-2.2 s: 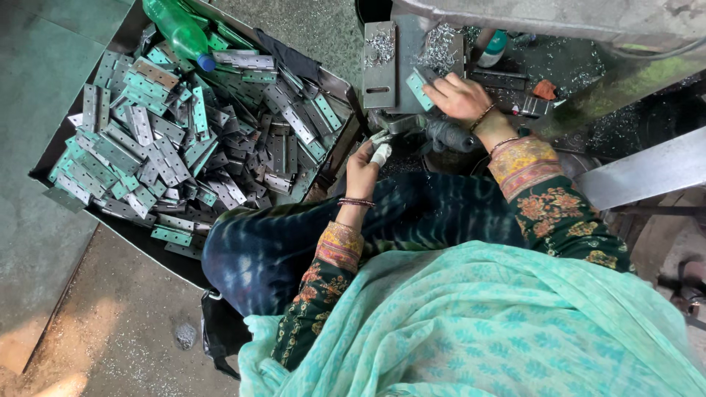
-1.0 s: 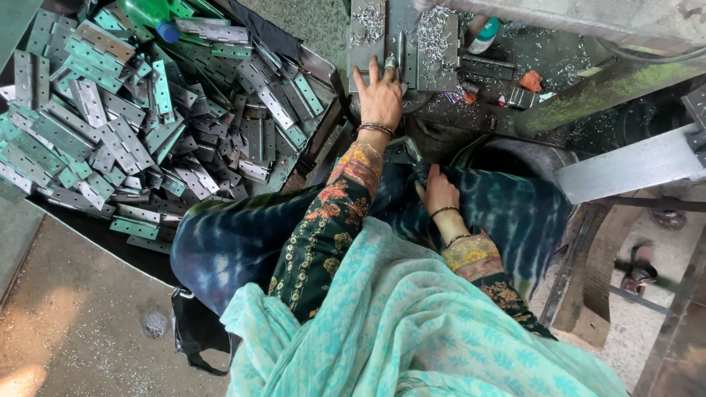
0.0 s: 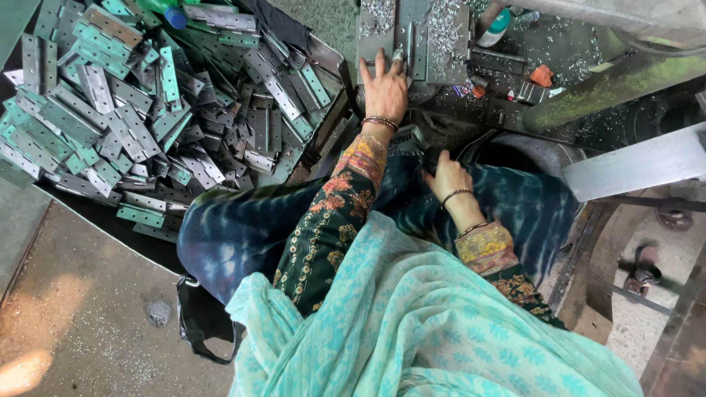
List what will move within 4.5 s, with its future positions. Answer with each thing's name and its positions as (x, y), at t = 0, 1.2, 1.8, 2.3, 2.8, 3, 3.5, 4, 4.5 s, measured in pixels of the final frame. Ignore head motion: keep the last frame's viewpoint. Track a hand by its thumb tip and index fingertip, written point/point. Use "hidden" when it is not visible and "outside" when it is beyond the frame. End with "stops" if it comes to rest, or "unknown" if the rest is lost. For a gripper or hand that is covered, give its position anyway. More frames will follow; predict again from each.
steel butt hinge: (410, 49) (410, 32) hidden hidden hidden hidden hidden hidden hidden
steel butt hinge: hidden hidden hidden hidden (246, 128) (255, 105) (407, 72) (409, 63) (411, 57)
bent metal machine lever with dark grip: (425, 144) (420, 157) (421, 152) (412, 142) (406, 139) (409, 139) (423, 144) (423, 143) (420, 157)
left hand: (401, 80)/(398, 76) (401, 53)/(403, 42) (402, 52)/(404, 47) (274, 136)/(255, 122) (254, 133)/(233, 143) (266, 118)/(239, 115) (394, 105)/(377, 83) (396, 96)/(402, 76) (398, 92)/(400, 84)
right hand: (423, 174)/(444, 160) (422, 177)/(440, 163) (417, 177)/(437, 161) (413, 176)/(434, 158) (408, 171)/(428, 153) (410, 172)/(430, 152) (423, 173)/(440, 153) (423, 176)/(441, 155) (418, 185)/(436, 165)

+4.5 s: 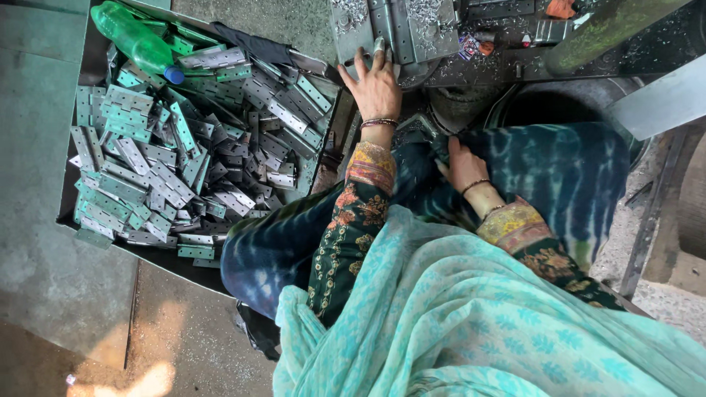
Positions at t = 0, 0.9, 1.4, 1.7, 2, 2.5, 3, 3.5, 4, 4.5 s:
steel butt hinge: (392, 33) (392, 24) (389, 19) (387, 12) (390, 9) (393, 64) (408, 78) (399, 62) (396, 35) (398, 19)
left hand: (387, 75)/(388, 65) (380, 57)/(384, 36) (379, 43)/(381, 31) (377, 30)/(378, 15) (377, 31)/(379, 6) (387, 104)/(385, 86) (376, 85)/(371, 79) (384, 87)/(376, 66) (401, 62)/(393, 55) (390, 59)/(393, 43)
right hand: (437, 162)/(452, 137) (438, 163)/(454, 137) (437, 165)/(453, 139) (436, 165)/(451, 139) (435, 169)/(451, 142) (434, 158)/(448, 129) (431, 97)/(442, 76) (421, 82)/(415, 67) (443, 161)/(457, 130) (445, 157)/(461, 128)

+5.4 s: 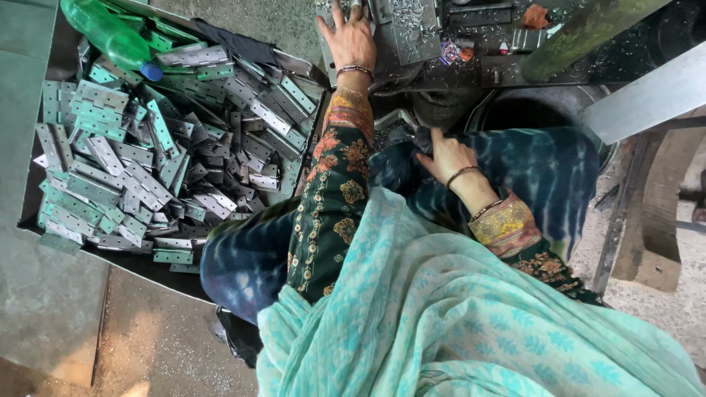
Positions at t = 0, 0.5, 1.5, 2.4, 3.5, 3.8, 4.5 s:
steel butt hinge: hidden hidden (257, 128) (364, 45) (365, 28) stops
bent metal machine lever with dark grip: (416, 129) (413, 130) (401, 125) (403, 130) (406, 128) (406, 137) (404, 129)

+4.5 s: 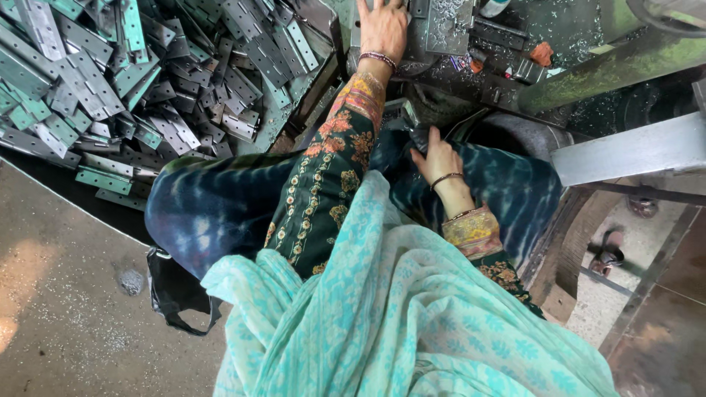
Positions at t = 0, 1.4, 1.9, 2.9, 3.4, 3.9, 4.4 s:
steel butt hinge: (410, 7) outside outside (422, 60) (410, 39) (408, 27) (411, 7)
bent metal machine lever with dark grip: (414, 122) (415, 123) (413, 129) (422, 126) (422, 126) (413, 137) (414, 131)
left hand: (397, 21)/(401, 15) (397, 8)/outside (400, 10)/outside (395, 56)/(393, 46) (402, 77)/(400, 55) (397, 59)/(399, 38) (397, 38)/(403, 20)
right hand: (413, 151)/(434, 127) (415, 156)/(435, 130) (410, 160)/(430, 138) (438, 80)/(447, 68) (421, 84)/(417, 58) (408, 166)/(429, 138) (410, 163)/(431, 134)

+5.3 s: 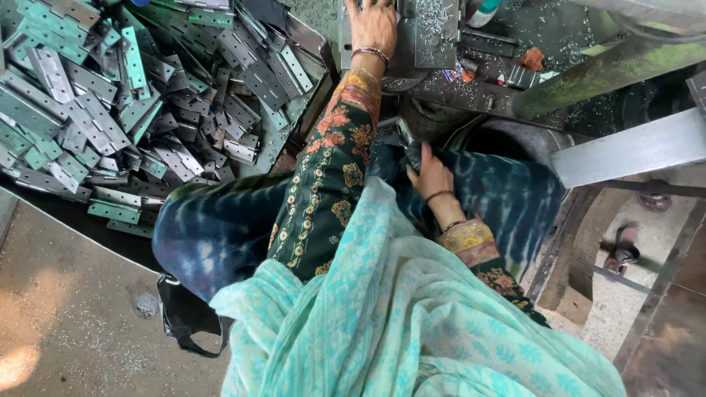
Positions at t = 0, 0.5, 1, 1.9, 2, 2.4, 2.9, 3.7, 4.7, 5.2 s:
steel butt hinge: (263, 85) (263, 85) (261, 70) (395, 35) (396, 33) (395, 23) (399, 28) (400, 16) (404, 6) (399, 2)
bent metal machine lever with dark grip: (408, 138) (408, 124) (404, 123) (413, 128) (414, 127) (410, 135) (412, 133) stops
left hand: (385, 17)/(386, 9) (356, 62)/(353, 45) (273, 86)/(247, 82) (405, 82)/(408, 57) (391, 78)/(407, 53) (396, 58)/(404, 37) (389, 53)/(392, 35) (393, 41)/(394, 25) (388, 12)/(391, 8) (389, 27)/(391, 4)
right hand: (408, 165)/(426, 139) (413, 156)/(431, 127) (411, 153)/(429, 122) (411, 151)/(428, 125) (413, 153)/(431, 125) (408, 161)/(427, 133) (411, 160)/(429, 134) (411, 157)/(431, 130) (416, 162)/(433, 138) (412, 158)/(429, 141)

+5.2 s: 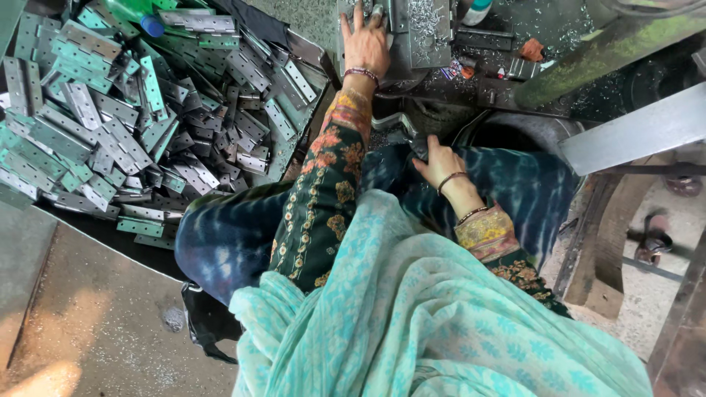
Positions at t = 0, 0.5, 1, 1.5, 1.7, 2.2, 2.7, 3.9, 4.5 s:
steel butt hinge: (390, 13) (385, 62) (409, 65) (390, 57) (386, 40) (391, 37) (394, 20) hidden hidden
steel butt hinge: (280, 119) (280, 119) (280, 119) (280, 119) (280, 119) (280, 119) (280, 119) (280, 119) (270, 108)
bent metal machine lever with dark grip: (413, 133) (413, 133) (409, 131) (408, 127) (407, 126) (415, 136) (416, 132) (413, 120) (404, 119)
left hand: (383, 38)/(383, 15) (377, 98)/(380, 77) (381, 65)/(383, 53) (393, 88)/(383, 69) (382, 74)/(378, 64) (383, 67)/(383, 51) (383, 49)/(387, 26) (355, 54)/(346, 34) (291, 122)/(275, 108)
right hand: (415, 163)/(432, 144) (414, 160)/(431, 136) (422, 79)/(432, 62) (401, 99)/(400, 73) (411, 146)/(424, 121) (419, 164)/(436, 136) (421, 162)/(436, 133) (417, 151)/(433, 121) (413, 148)/(427, 114)

